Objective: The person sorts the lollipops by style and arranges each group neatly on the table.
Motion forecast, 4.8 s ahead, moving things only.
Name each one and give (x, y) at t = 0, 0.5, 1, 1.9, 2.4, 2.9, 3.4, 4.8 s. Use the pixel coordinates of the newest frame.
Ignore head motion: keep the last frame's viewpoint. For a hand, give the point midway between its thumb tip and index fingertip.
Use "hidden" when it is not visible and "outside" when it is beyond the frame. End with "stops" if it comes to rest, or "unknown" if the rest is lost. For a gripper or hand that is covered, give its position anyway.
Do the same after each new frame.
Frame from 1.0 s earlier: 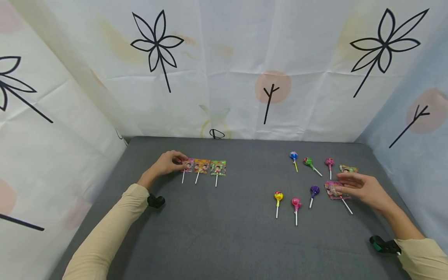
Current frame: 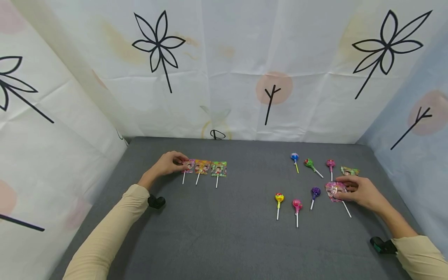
flat lollipop in pink wrapper: (338, 194) (339, 194) (339, 194) (329, 182) (307, 174) (283, 171) (258, 168) (235, 170)
right hand: (335, 189) (336, 188) (337, 186) (332, 174) (310, 168) (287, 166) (260, 164) (236, 165)

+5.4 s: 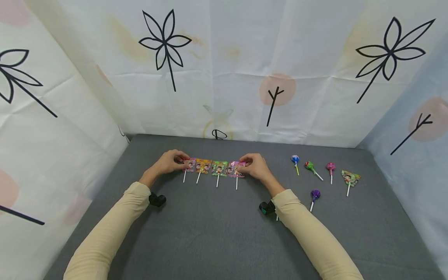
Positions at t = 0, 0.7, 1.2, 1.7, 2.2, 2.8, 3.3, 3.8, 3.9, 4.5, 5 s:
right hand: (238, 166) (237, 166) (237, 166) (247, 160) (269, 159) (323, 170) (351, 174) (351, 175) stops

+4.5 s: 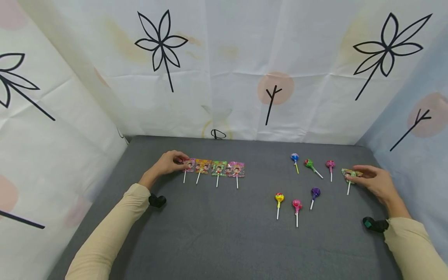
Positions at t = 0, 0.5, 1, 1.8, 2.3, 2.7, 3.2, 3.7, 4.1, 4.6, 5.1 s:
flat lollipop in tapered green wrapper: (351, 177) (351, 178) (352, 176) (331, 168) (303, 170) (285, 168) (261, 169) (253, 169) stops
right hand: (351, 175) (353, 174) (356, 173) (335, 164) (307, 167) (289, 164) (264, 164) (256, 164) stops

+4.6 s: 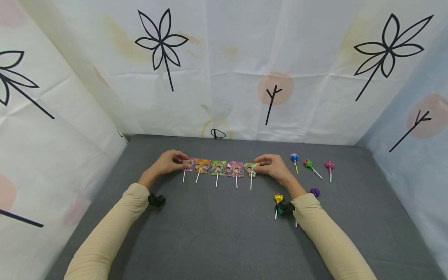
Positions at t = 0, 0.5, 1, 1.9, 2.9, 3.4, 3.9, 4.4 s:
right hand: (254, 166) (255, 167) (255, 167) (265, 165) (281, 187) (280, 194) (277, 199) (276, 200)

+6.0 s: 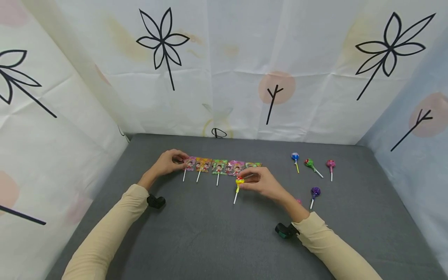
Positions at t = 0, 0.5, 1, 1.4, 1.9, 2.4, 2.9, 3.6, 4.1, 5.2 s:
round yellow lollipop: (239, 185) (213, 194) (195, 200) (184, 201) stops
left hand: (185, 163) (185, 164) (185, 163) (185, 163) (186, 163) (186, 164) (185, 163) (182, 162) (178, 177) (182, 199)
right hand: (238, 183) (212, 191) (192, 197) (182, 198) (178, 198) (177, 198) (177, 198) (180, 195) (205, 187) (276, 182)

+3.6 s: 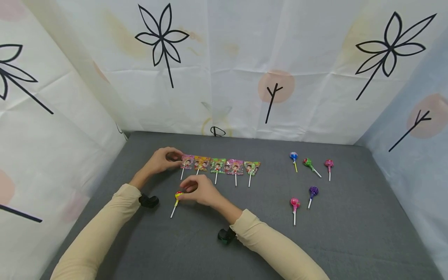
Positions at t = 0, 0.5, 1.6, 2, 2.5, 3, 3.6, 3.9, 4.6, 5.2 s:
round pink lollipop: (295, 206) (295, 206) (295, 206) (295, 206) (295, 206) (295, 206) (295, 206) (295, 206) (289, 204) (267, 200)
left hand: (180, 160) (176, 175) (180, 197) stops
right hand: (178, 193) (204, 185) (275, 181) (288, 191) (294, 197) (292, 202) (291, 203) (291, 204) (285, 201) (265, 197)

